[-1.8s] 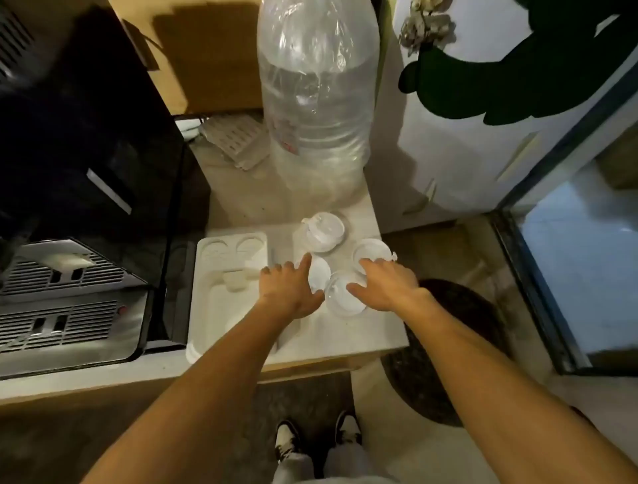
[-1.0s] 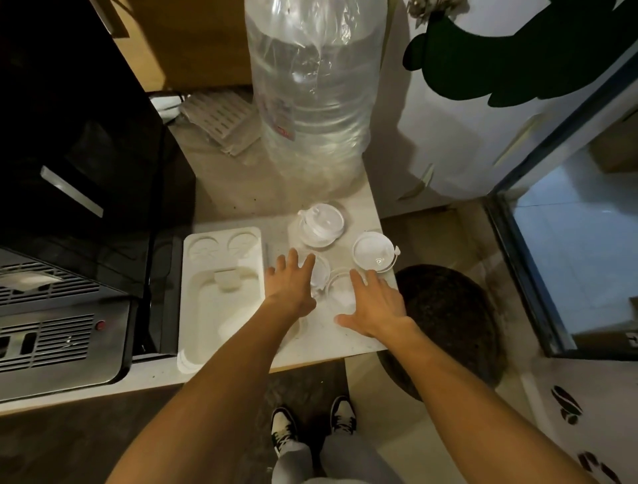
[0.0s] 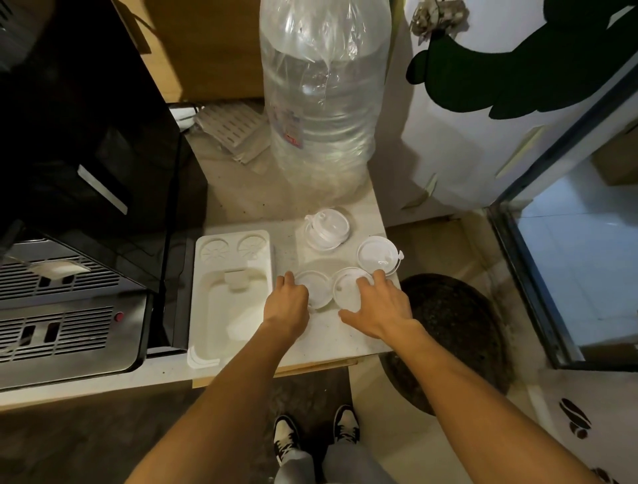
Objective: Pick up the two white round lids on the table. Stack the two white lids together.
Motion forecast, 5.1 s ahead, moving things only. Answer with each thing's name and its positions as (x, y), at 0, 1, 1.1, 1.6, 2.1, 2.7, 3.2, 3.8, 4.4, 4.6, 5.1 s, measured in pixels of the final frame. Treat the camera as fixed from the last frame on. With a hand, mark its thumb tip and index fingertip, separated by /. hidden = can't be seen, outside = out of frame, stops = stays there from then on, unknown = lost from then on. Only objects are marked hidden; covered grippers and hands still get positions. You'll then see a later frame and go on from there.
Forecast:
white round plastic lid: (352, 288) (332, 287) (331, 286) (329, 294) (327, 290) (318, 284) (314, 285) (319, 281) (324, 281) (321, 282) (312, 286)
left hand: (303, 300)/(301, 287) (317, 310)/(315, 297) (316, 310)/(314, 295) (314, 289)/(317, 285) (318, 275)/(327, 268) (312, 266)/(316, 266) (307, 269)/(309, 269) (305, 267)/(329, 267) (305, 263)/(330, 276) (303, 256)/(335, 278) (304, 259)/(319, 278)
right hand: (339, 308)/(359, 281) (318, 303)/(334, 273) (316, 303)/(332, 272) (318, 311)/(331, 280) (316, 300)/(328, 275) (334, 273)/(347, 253) (379, 276)/(379, 265) (303, 280)/(317, 254) (320, 305)/(316, 254) (324, 308)/(313, 254) (331, 289)/(336, 247)

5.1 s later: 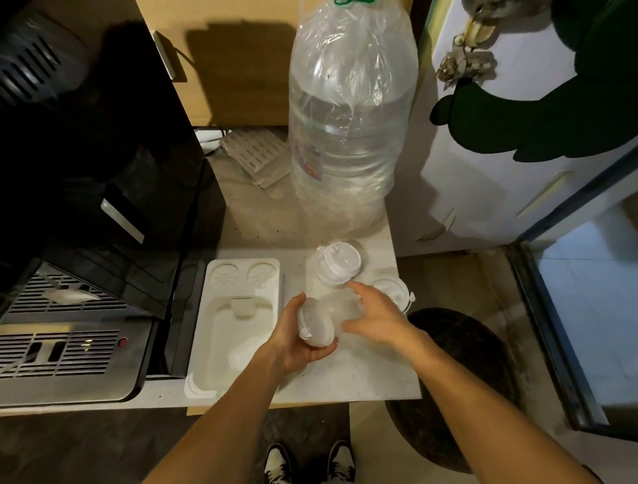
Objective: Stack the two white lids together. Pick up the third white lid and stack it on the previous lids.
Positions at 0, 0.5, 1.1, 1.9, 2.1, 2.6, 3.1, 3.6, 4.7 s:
white round plastic lid: (315, 322) (316, 325) (317, 317) (323, 321) (323, 319) (321, 321) (323, 322) (303, 319) (298, 309)
white round plastic lid: (317, 322) (318, 325) (319, 317) (326, 321) (325, 319) (323, 321) (325, 322) (305, 318) (300, 308)
white round plastic lid: (391, 295) (387, 294) (338, 307) (332, 321) (329, 318) (327, 322) (328, 322) (307, 319) (301, 307)
left hand: (311, 295)/(326, 314) (310, 296)/(320, 316) (310, 289)/(325, 303) (318, 291)/(343, 303) (320, 290)/(345, 304) (314, 292)/(335, 297) (318, 288)/(341, 299) (303, 293)/(313, 301) (298, 284)/(308, 291)
right hand: (337, 328)/(346, 284) (378, 316)/(389, 304) (336, 299)/(342, 320) (321, 289)/(326, 316) (323, 283)/(328, 317) (318, 296)/(325, 311) (319, 291)/(328, 319) (346, 278)/(356, 268) (336, 269)/(344, 247)

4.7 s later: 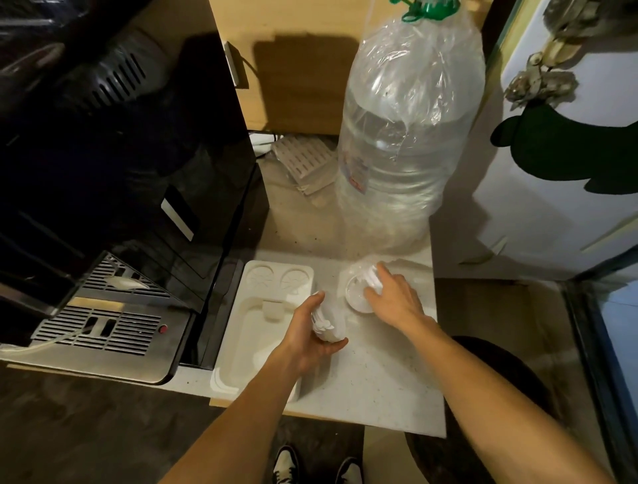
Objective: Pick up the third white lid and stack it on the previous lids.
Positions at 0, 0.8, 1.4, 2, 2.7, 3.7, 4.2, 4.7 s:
white round plastic lid: (326, 321) (337, 326) (342, 333) (345, 332) (340, 328) (332, 339) (329, 336) (344, 335)
white round plastic lid: (328, 321) (339, 326) (344, 333) (347, 332) (343, 328) (334, 339) (330, 337) (346, 335)
white round plastic lid: (330, 320) (341, 325) (346, 332) (349, 331) (344, 328) (335, 339) (331, 337) (347, 335)
white round plastic lid: (372, 279) (353, 322) (355, 330) (354, 329) (348, 327) (337, 339) (334, 337) (349, 335)
white round plastic lid: (363, 293) hidden hidden hidden hidden (353, 323) (380, 325) (359, 331)
left hand: (330, 296)/(339, 304) (338, 298)/(355, 309) (345, 303)/(360, 317) (344, 304)/(365, 319) (338, 302)/(361, 319) (337, 308)/(338, 327) (333, 307)/(331, 324) (344, 305)/(355, 328)
right hand: (370, 286)/(381, 263) (365, 319)/(363, 299) (364, 318)/(362, 299) (353, 317)/(357, 300) (346, 323)/(341, 301) (373, 320)/(388, 311) (400, 323)/(398, 320) (366, 311)/(363, 304)

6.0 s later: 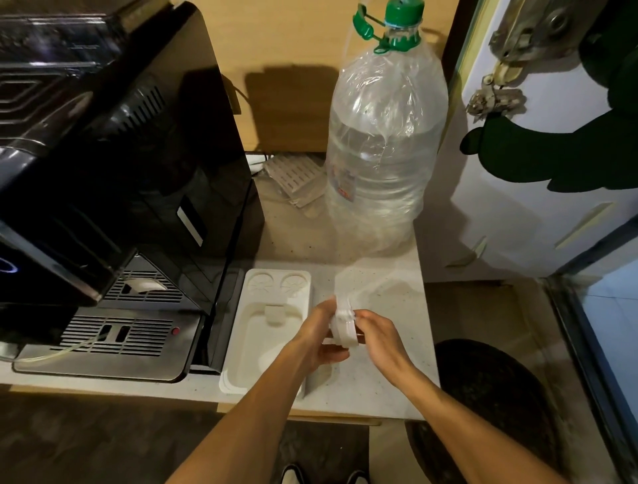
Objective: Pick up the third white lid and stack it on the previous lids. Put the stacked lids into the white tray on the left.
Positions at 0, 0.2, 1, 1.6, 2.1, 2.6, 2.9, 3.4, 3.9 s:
white round plastic lid: (342, 324) (334, 313) (276, 325) (271, 338) (269, 341) stops
white round plastic lid: (343, 324) (335, 313) (277, 324) (271, 338) (269, 341) stops
white round plastic lid: (344, 324) (336, 313) (278, 323) (271, 337) (268, 340) stops
white round plastic lid: (346, 323) (337, 312) (279, 322) (271, 336) (268, 340) stops
white round plastic lid: (348, 323) (338, 313) (276, 322) (268, 337) (265, 340) (264, 341) stops
left hand: (337, 301)/(350, 320) (325, 289)/(333, 307) (254, 305)/(274, 328) (255, 329)/(269, 342) (254, 330)/(266, 344) (257, 351)/(263, 349) (263, 345)/(267, 351) (256, 349)/(265, 351) (254, 350)/(249, 346)
right hand: (354, 317)/(343, 314) (330, 318)/(328, 312) (276, 340)/(276, 313) (277, 344)/(277, 315) (278, 333)/(281, 319) (283, 336)/(286, 323) (285, 340)/(282, 321) (284, 335)/(285, 315) (280, 331)/(288, 309)

